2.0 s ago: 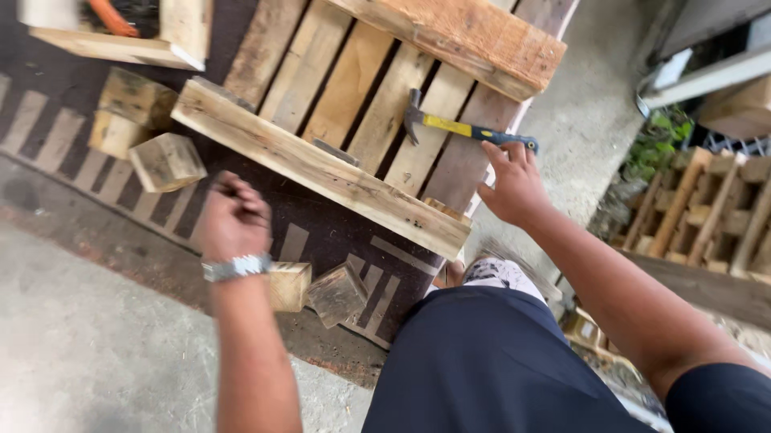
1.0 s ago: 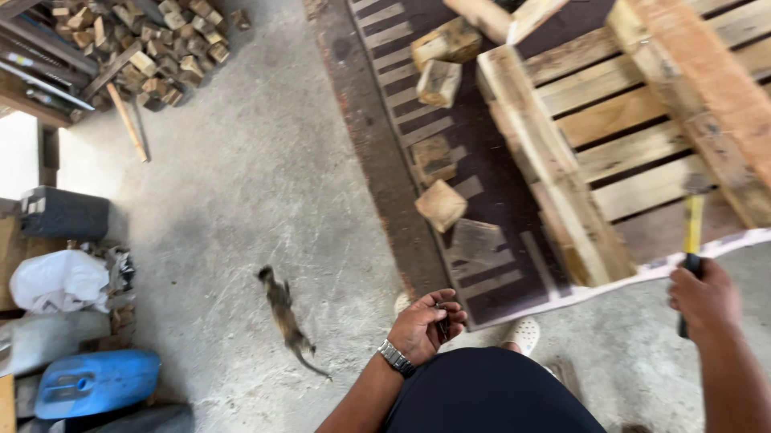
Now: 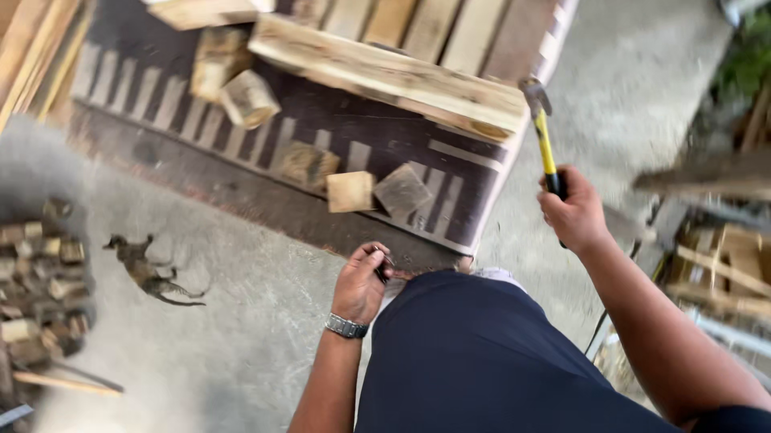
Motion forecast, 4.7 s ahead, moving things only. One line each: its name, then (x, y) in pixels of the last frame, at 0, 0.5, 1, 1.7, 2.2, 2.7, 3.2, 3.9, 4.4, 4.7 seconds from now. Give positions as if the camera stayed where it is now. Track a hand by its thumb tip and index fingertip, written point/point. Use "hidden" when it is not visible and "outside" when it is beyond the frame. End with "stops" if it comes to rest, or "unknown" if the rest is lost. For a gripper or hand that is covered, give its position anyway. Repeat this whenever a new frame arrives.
claw hammer with yellow and black handle: (546, 150) (557, 218) (520, 264) (534, 214) (541, 179) (533, 177) (506, 282) (475, 228) (496, 244) (478, 239)
handful of dark nails: (382, 268) (457, 114) (478, 114) (507, 114) hidden hidden hidden hidden hidden hidden
left hand: (378, 253)/(382, 248) (475, 122)/(468, 119) (486, 101)/(486, 103) (513, 120)/(514, 117) (513, 124)/(513, 120) (511, 126)/(509, 122) (464, 114)/(472, 105) (255, 47)/(258, 38) (282, 52)/(284, 49) (273, 57)/(273, 54)
right hand: (543, 196)/(547, 185) (531, 258)/(536, 253) (489, 295)/(495, 290) (510, 251)/(516, 244) (521, 209)/(531, 212) (516, 212)/(525, 217) (486, 306)/(494, 309) (476, 268)/(494, 250) (498, 275)/(521, 258) (479, 272)/(498, 262)

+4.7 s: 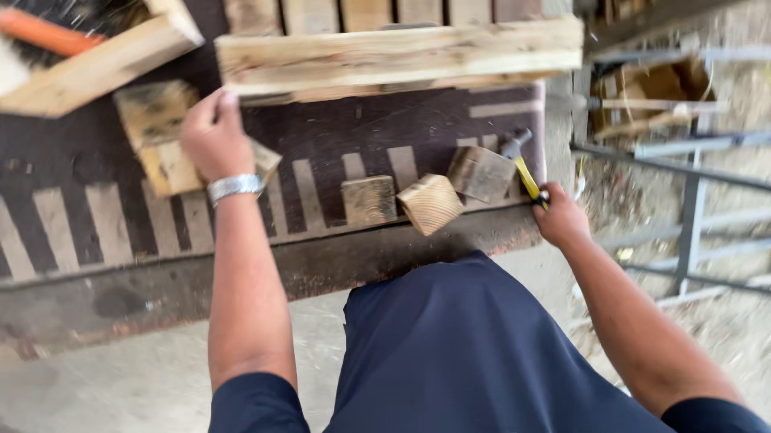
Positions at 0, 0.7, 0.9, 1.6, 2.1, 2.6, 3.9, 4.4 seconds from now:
claw hammer with yellow and black handle: (528, 180) (515, 193) (528, 191) (570, 126) (569, 122) (636, 101) (753, 142) (742, 127)
left hand: (225, 96)/(218, 92) (503, 88)/(531, 20) (495, 92)/(527, 20) (492, 94)/(529, 24) (498, 92)/(532, 22) (522, 93)/(526, 8) (512, 93)/(511, 22) (513, 92)/(510, 22)
right hand: (537, 208)/(544, 190) (526, 221)/(532, 203) (540, 219)/(538, 204) (569, 141)/(560, 145) (566, 144)/(559, 146) (631, 129)/(641, 113) outside/(755, 133) (722, 113)/(707, 108)

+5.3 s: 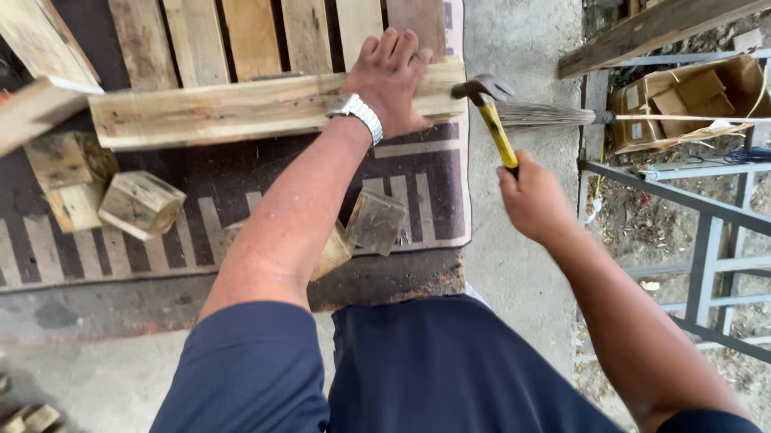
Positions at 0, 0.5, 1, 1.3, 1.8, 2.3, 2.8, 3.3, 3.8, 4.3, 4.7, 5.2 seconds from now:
claw hammer with yellow and black handle: (502, 142) (551, 142) (493, 168) (474, 223) (467, 216) (466, 221) (465, 221) (467, 213) (321, 189) (167, 146) (165, 138) (211, 133)
handful of dark nails: hidden hidden hidden hidden (132, 126) (144, 132) (131, 168) (117, 129) (128, 123) hidden hidden hidden
left hand: (427, 127)/(420, 50) (428, 130)/(425, 44) (357, 67)/(342, 29) (132, 113)/(112, 96) (147, 120)/(144, 121) (153, 122)/(151, 125) (122, 158)/(113, 140) (125, 115)/(130, 112) (133, 112)/(132, 110) (145, 115)/(142, 108) (146, 116)/(144, 114) (156, 118)/(159, 122)
right hand: (521, 165)/(528, 170) (516, 163)/(523, 170) (480, 192)/(487, 203) (471, 243)/(480, 244) (453, 235)/(459, 240) (452, 239)/(457, 242) (451, 239)/(456, 243) (451, 236)/(456, 240) (322, 220)/(330, 209) (182, 167)/(193, 161) (182, 165)/(193, 157) (223, 160)/(238, 158)

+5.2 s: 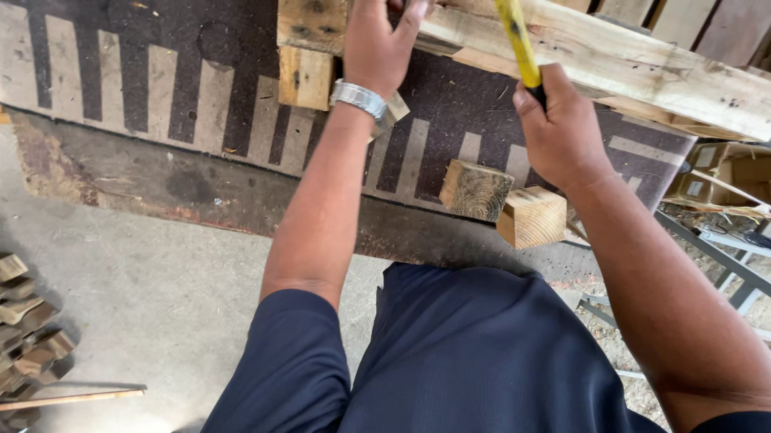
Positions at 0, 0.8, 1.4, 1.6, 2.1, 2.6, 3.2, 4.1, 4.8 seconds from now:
claw hammer with yellow and black handle: (523, 54) (521, 64) (562, 32) (545, 38) (605, 13) (701, 37) (490, 24) (546, 22) (581, 167)
left hand: (420, 2)/(404, 5) (463, 47)/(414, 7) (460, 48)/(413, 19) (461, 45)/(417, 11) (466, 44)/(417, 12) (468, 40)/(405, 1) (463, 36)/outside (464, 36)/(414, 12) (368, 88)/(358, 55)
right hand: (520, 92)/(530, 95) (515, 102)/(526, 94) (544, 52)/(542, 67) (536, 62)/(538, 75) (576, 54)/(578, 59) (633, 34)/(602, 33) (513, 61)/(531, 56) (506, 63)/(529, 48) (563, 191)/(563, 198)

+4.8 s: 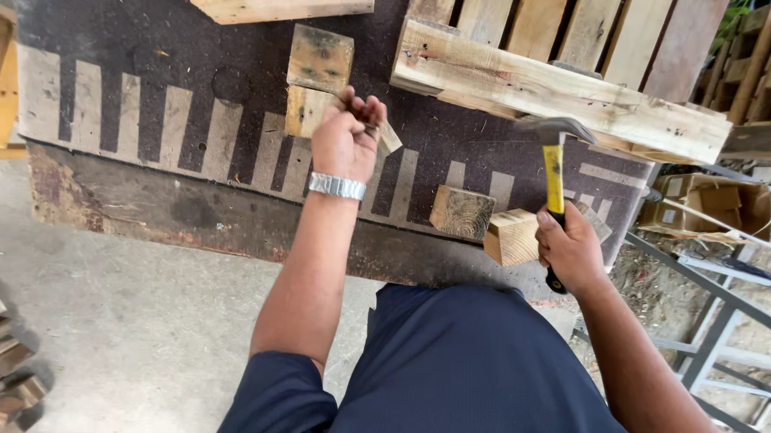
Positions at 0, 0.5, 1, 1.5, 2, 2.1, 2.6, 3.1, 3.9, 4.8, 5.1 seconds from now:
claw hammer with yellow and black handle: (554, 190) (531, 198) (524, 204) (521, 201) (522, 183) (524, 173) (545, 88) (526, 85) (711, 40) (590, 54) (479, 96)
handful of dark nails: (361, 120) (414, 143) (406, 117) (414, 29) (423, 34) (424, 36) hidden hidden (360, 133) (382, 211) (383, 206)
left hand: (364, 123)/(355, 95) (407, 127)/(419, 113) (402, 97)/(409, 89) (431, 30)/(434, 10) (441, 31)/(442, 30) (441, 35)/(443, 33) (444, 39)/(446, 33) (446, 41)/(446, 34) (359, 142)/(355, 114) (379, 201)/(380, 178) (379, 201)/(387, 186)
right hand: (540, 212)/(541, 218) (521, 223)/(523, 231) (515, 228)/(516, 236) (512, 227)/(513, 232) (515, 213)/(517, 219) (518, 203)/(519, 210) (530, 125)/(534, 122) (510, 122)/(517, 128) (583, 86)/(576, 91) (553, 97)/(549, 98) (509, 121)/(513, 118)

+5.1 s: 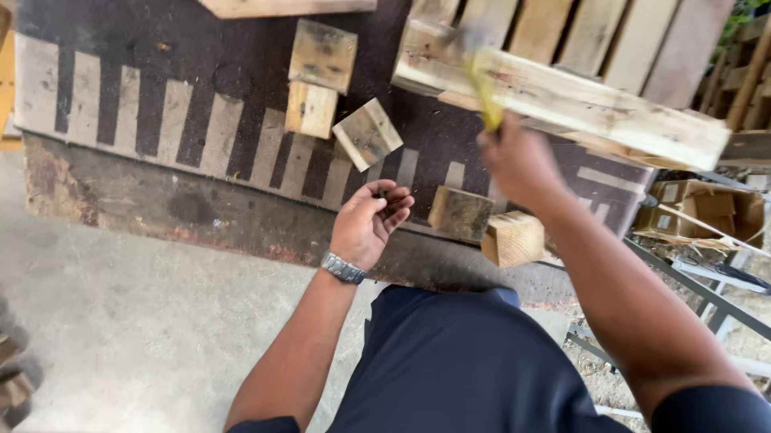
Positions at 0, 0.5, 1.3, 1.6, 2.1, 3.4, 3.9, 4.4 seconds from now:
claw hammer with yellow and black handle: (484, 96) (472, 93) (482, 95) (582, 105) (472, 119) (661, 207) (656, 193) (725, 197)
handful of dark nails: (384, 204) (367, 217) (365, 199) (355, 202) (383, 158) hidden hidden hidden
left hand: (380, 199)/(389, 185) (361, 200)/(370, 194) (358, 180)/(369, 178) (348, 179)/(361, 181) (393, 154)/(399, 149) (578, 119)/(579, 117) (580, 114)/(578, 116) (579, 116)/(583, 109)
right hand: (513, 123)/(517, 120) (486, 116)/(504, 101) (504, 113)/(504, 120) (509, 112)/(514, 112) (480, 158)/(492, 159) (636, 226)/(635, 226) (626, 215)/(624, 219) (681, 224)/(675, 230)

